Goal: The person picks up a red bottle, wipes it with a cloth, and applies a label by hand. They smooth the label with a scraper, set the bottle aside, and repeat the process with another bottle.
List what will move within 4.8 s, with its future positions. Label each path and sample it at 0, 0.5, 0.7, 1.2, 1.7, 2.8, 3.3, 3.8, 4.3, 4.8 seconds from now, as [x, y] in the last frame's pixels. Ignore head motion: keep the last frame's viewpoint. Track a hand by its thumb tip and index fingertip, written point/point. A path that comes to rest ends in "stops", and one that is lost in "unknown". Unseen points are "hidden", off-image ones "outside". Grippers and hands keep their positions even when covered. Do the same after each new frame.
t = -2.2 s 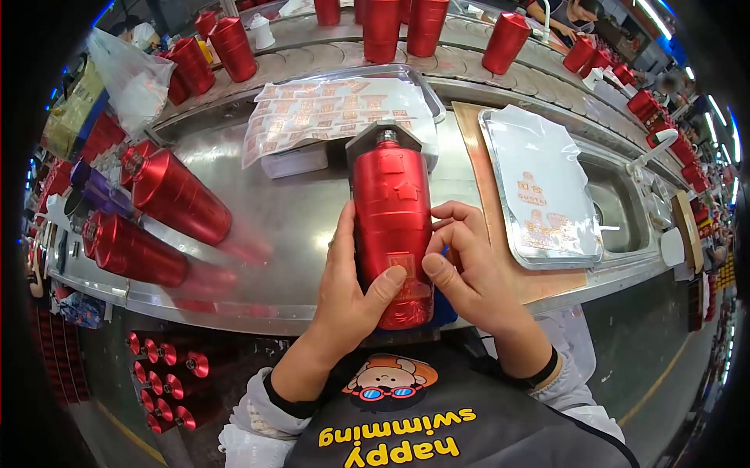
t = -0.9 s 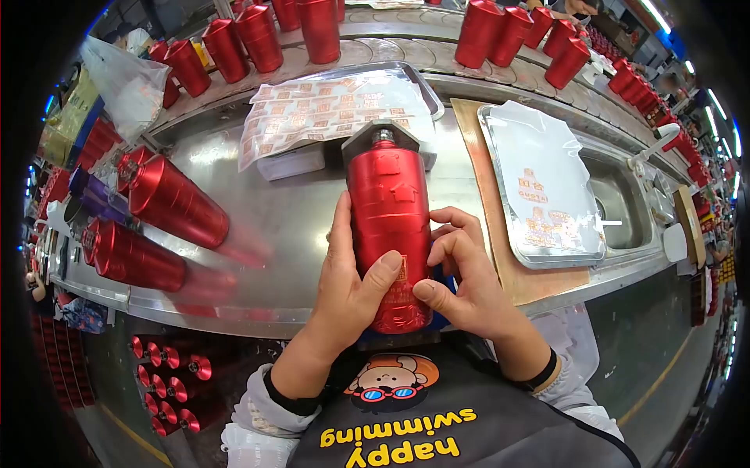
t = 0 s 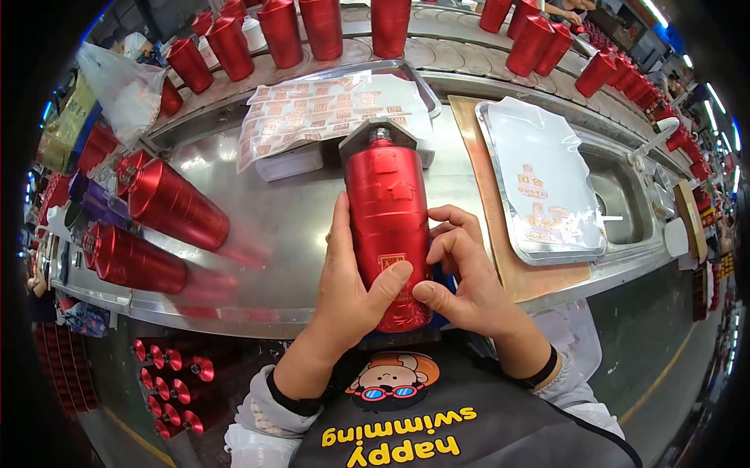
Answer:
left hand: [404, 262]/[347, 193] [402, 256]/[348, 196] [405, 257]/[346, 194] [386, 246]/[352, 193] [388, 254]/[348, 196] [398, 250]/[350, 190] [409, 255]/[349, 192] [382, 246]/[352, 193] [402, 290]/[340, 213] [406, 338]/[398, 254]
right hand: [412, 294]/[432, 259] [413, 293]/[433, 259] [413, 293]/[433, 259] [416, 291]/[434, 258] [416, 288]/[433, 260] [417, 284]/[434, 259] [418, 285]/[434, 258] [410, 285]/[432, 255] [438, 272]/[449, 231] [452, 244]/[453, 220]

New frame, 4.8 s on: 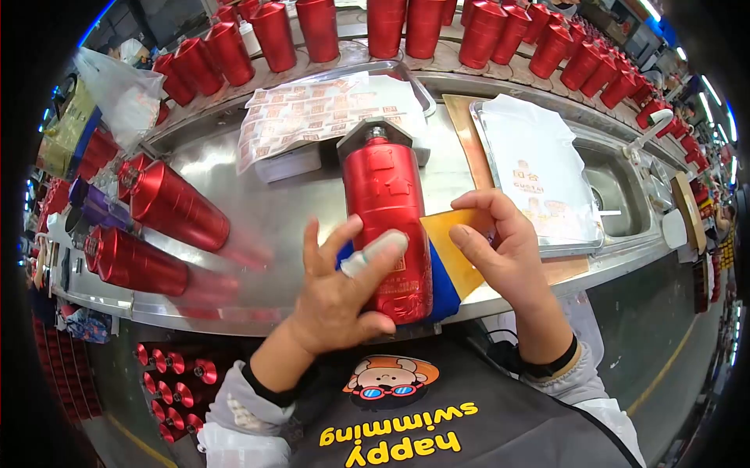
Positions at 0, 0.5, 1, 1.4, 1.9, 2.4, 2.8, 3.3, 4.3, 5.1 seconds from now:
yellow scraper: [457, 246] [408, 281] [504, 254] hidden hidden hidden hidden hidden hidden hidden
gold logo and lettering decal: [525, 177] [525, 177] [525, 177] [532, 178] [567, 174] [532, 120] [521, 124] [505, 124] [393, 191] [393, 190]
left hand: [405, 329]/[395, 247] [394, 330]/[355, 272] [405, 333]/[430, 293] [399, 304]/[359, 232] [402, 309]/[350, 233] [402, 315]/[348, 233] [404, 327]/[348, 231] [377, 268]/[350, 204] [386, 204]/[343, 165] [372, 200]/[347, 162]
right hand: [447, 236]/[448, 213] [416, 330]/[420, 316] [518, 257]/[511, 241] [555, 191]/[531, 176] [573, 169]/[584, 174] [543, 116]/[549, 121] [522, 115]/[528, 114] [506, 113]/[512, 112] [402, 167]/[415, 159] [414, 151]/[418, 136]

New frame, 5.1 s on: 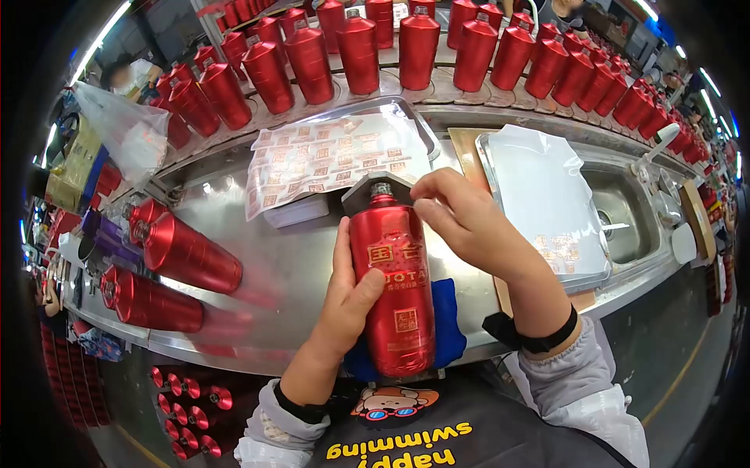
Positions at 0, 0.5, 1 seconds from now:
right hand: [415, 213]/[419, 194] [419, 266]/[416, 219] [415, 274]/[415, 217]

